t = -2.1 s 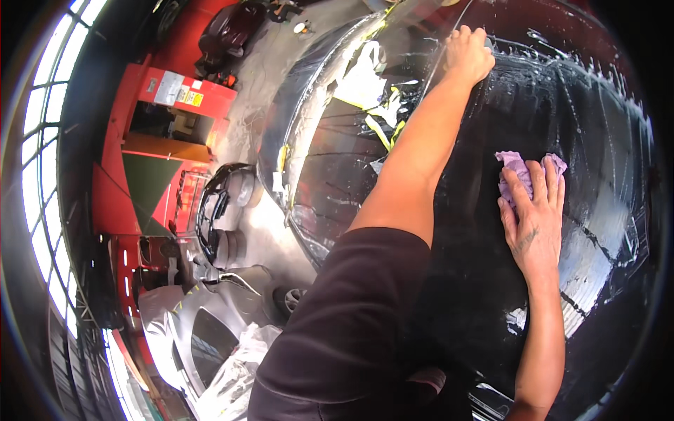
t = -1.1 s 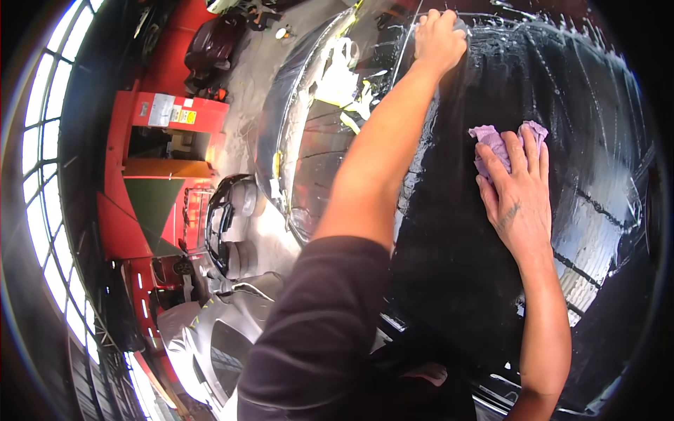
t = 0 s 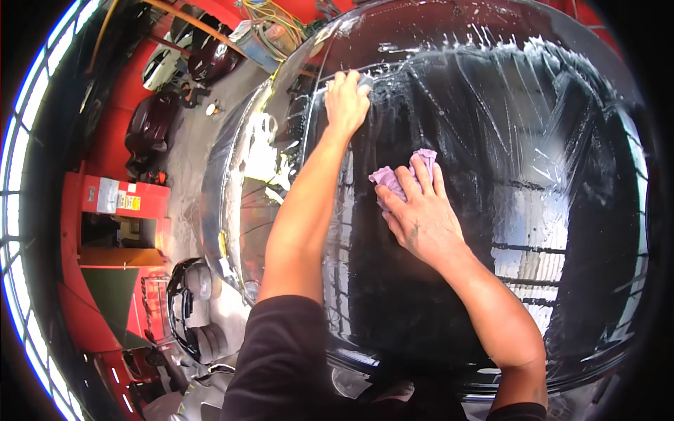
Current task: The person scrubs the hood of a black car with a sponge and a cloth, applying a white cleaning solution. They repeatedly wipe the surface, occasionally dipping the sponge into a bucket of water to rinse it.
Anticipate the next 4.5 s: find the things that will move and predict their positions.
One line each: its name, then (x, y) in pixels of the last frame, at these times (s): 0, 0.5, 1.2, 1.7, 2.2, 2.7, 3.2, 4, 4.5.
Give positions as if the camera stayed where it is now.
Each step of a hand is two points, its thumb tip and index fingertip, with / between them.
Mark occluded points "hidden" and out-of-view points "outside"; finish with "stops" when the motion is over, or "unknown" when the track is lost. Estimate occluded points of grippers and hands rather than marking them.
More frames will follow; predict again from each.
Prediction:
purple cloth: (400, 176) (399, 176) (415, 171) (418, 171) (408, 176) (387, 200) (388, 203) (374, 208) (377, 208)
gray and yellow sandpaper sheet: (364, 82) (367, 78) (376, 168) (384, 164) (391, 165) (395, 164) (402, 155) (420, 72) (394, 84)
pale green sponge block: hidden hidden hidden hidden (397, 154) (403, 156) (408, 147) hidden hidden
left hand: (368, 94)/(361, 86) (371, 90)/(363, 83) (383, 162)/(379, 146) (387, 165)/(385, 147) (397, 164)/(396, 144) (404, 167)/(405, 146) (410, 158)/(409, 137) (424, 88)/(418, 74) (394, 98)/(388, 85)
right hand: (394, 212)/(388, 186) (393, 212)/(386, 186) (403, 207)/(397, 180) (405, 206)/(397, 181) (397, 226)/(391, 205) (392, 238)/(387, 225) (388, 242)/(381, 228) (385, 242)/(374, 230) (385, 241)/(375, 233)

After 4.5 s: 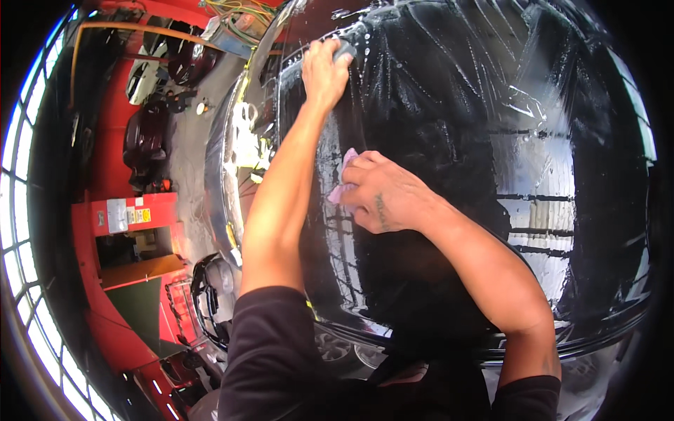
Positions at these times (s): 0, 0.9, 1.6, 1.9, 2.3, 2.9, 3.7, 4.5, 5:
gray and yellow sandpaper sheet: (343, 51) (298, 71) (309, 124) (279, 78) (287, 145) (266, 106) (291, 151) (299, 66) (336, 43)
left hand: (346, 64)/(338, 53) (314, 74)/(305, 68) (323, 128)/(315, 119) (301, 84)/(291, 79) (306, 138)/(298, 130) (285, 106)/(276, 102) (312, 145)/(304, 133) (323, 70)/(313, 62) (344, 53)/(334, 44)
right hand: (357, 210)/(347, 204) (356, 214)/(343, 206) (370, 206)/(352, 194) (363, 211)/(338, 201) (372, 205)/(342, 196) (369, 211)/(344, 203) (377, 204)/(352, 194) (362, 210)/(342, 201) (352, 211)/(343, 203)

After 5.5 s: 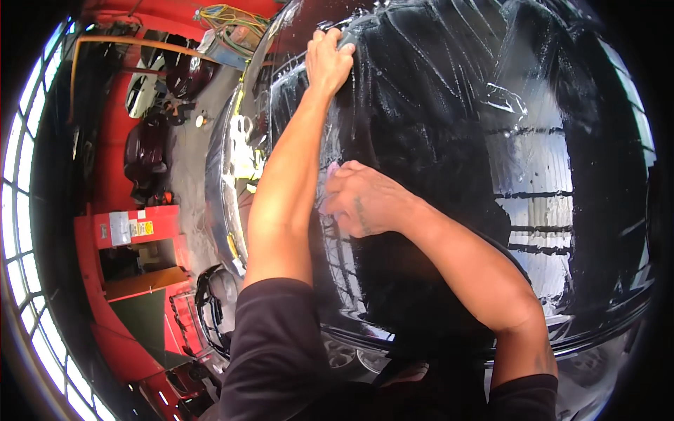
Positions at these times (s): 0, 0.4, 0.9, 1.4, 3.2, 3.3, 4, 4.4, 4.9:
purple cloth: (330, 185) (327, 189) (339, 195) (358, 278) (367, 282) (367, 282) (349, 274) (347, 281) (356, 289)
gray and yellow sandpaper sheet: (345, 40) (360, 51) (302, 268) (331, 336) (498, 289) stops
pale green sponge block: hidden hidden (300, 237) hidden (467, 285) (461, 286) (590, 124) hidden outside
left hand: (355, 53)/(345, 44) (368, 61)/(358, 48) (307, 246)/(283, 232) (330, 300)/(320, 290) (452, 279)/(442, 261) (450, 278)/(441, 260) (390, 290)/(385, 273) (388, 306)/(382, 287) (400, 317)/(398, 298)
right hand: (343, 217)/(339, 213) (342, 218)/(338, 213) (352, 206)/(332, 192) (372, 298)/(350, 277) (479, 291)/(491, 269) (470, 298)/(480, 274) (593, 132)/(587, 110) unknown

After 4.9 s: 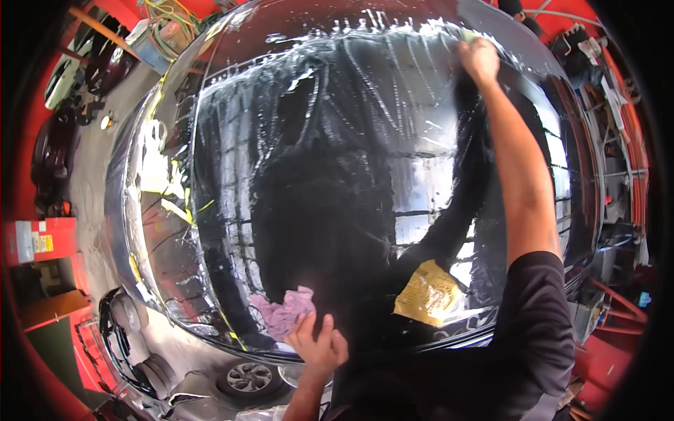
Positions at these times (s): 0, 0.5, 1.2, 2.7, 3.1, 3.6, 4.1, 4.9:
purple cloth: (283, 314) (301, 306) (292, 299) (286, 304) (283, 303) (290, 301) stops
pale green sponge block: (467, 37) (203, 100) (185, 215) (167, 216) (369, 136) (430, 61) (190, 218) (330, 95)
left hand: (333, 334)/(328, 316) (345, 334)/(339, 320) (335, 322)/(333, 314) (343, 328)/(338, 319) (327, 324)/(326, 319) (336, 328)/(331, 323) (345, 319)/(338, 320) (337, 322)/(333, 323)
right hand: (459, 44)/(472, 48) (208, 117)/(210, 103) (186, 219)/(190, 205) (181, 223)/(173, 211) (375, 140)/(374, 128) (420, 73)/(435, 73) (202, 225)/(198, 209) (333, 116)/(349, 107)

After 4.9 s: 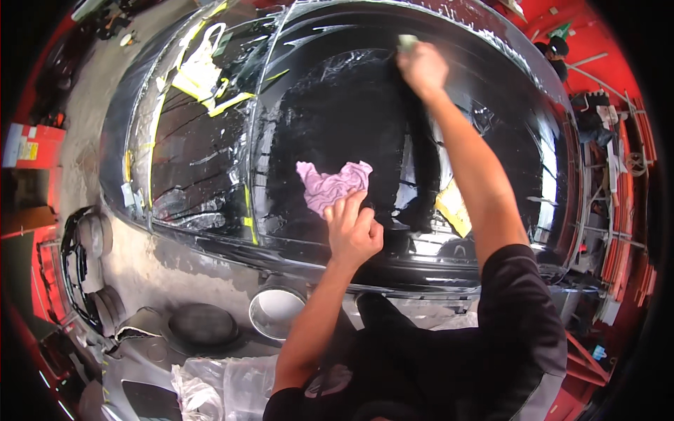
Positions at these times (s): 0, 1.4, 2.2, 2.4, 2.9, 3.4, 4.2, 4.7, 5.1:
purple cloth: (333, 186) (328, 187) (342, 196) (342, 193) (349, 206) (348, 195) (342, 179) (330, 194) (345, 206)
pale green sponge block: (406, 43) (251, 116) (307, 23) (242, 70) (449, 20) (280, 15) (294, 86) (245, 154) (435, 100)
left hand: (369, 221)/(368, 218) (373, 222)/(374, 213) (379, 230)/(375, 218) (375, 228)/(373, 216) (383, 243)/(383, 228) (383, 233)/(382, 222) (383, 221)/(379, 215) (384, 217)/(381, 204) (347, 222)/(335, 201)
right hand: (404, 58)/(416, 57) (265, 123)/(267, 106) (312, 38)/(322, 31) (254, 72)/(262, 61) (439, 22)/(452, 23) (284, 29)/(289, 18) (312, 95)/(307, 75) (266, 158)/(250, 147) (433, 120)/(438, 102)

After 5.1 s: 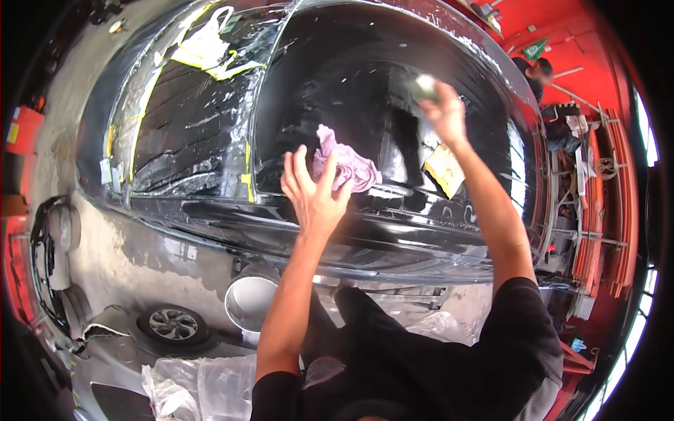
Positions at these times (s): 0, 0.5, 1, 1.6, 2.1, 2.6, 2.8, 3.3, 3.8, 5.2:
purple cloth: (345, 166) (341, 180) (254, 256) (421, 193) (403, 192) (229, 313) (216, 319) (269, 247) (272, 236) (276, 224)
gray and yellow sandpaper sheet: (444, 169) (444, 169) (444, 169) (449, 167) (416, 179) (210, 301) (196, 310) (249, 218) (257, 191) (248, 185)
pale green sponge block: (424, 86) (430, 63) (236, 195) (469, 254) (530, 219) (412, 152) (282, 134) (414, 164) (510, 196) (523, 204)
left hand: (346, 183)/(337, 160) (337, 194)/(331, 181) (255, 257)/(244, 244) (426, 175)/(433, 154) (400, 170)/(401, 161) (211, 304)/(206, 299) (200, 309)/(195, 304) (252, 225)/(246, 217) (260, 206)/(250, 200) (255, 200)/(253, 195)
right hand: (422, 102)/(427, 88) (424, 75)/(433, 72) (253, 193)/(244, 181) (470, 255)/(467, 245) (524, 221)/(528, 223) (405, 164)/(422, 151) (292, 157)/(297, 145) (413, 181)/(427, 171) (503, 196)/(511, 199) (512, 205)/(519, 210)

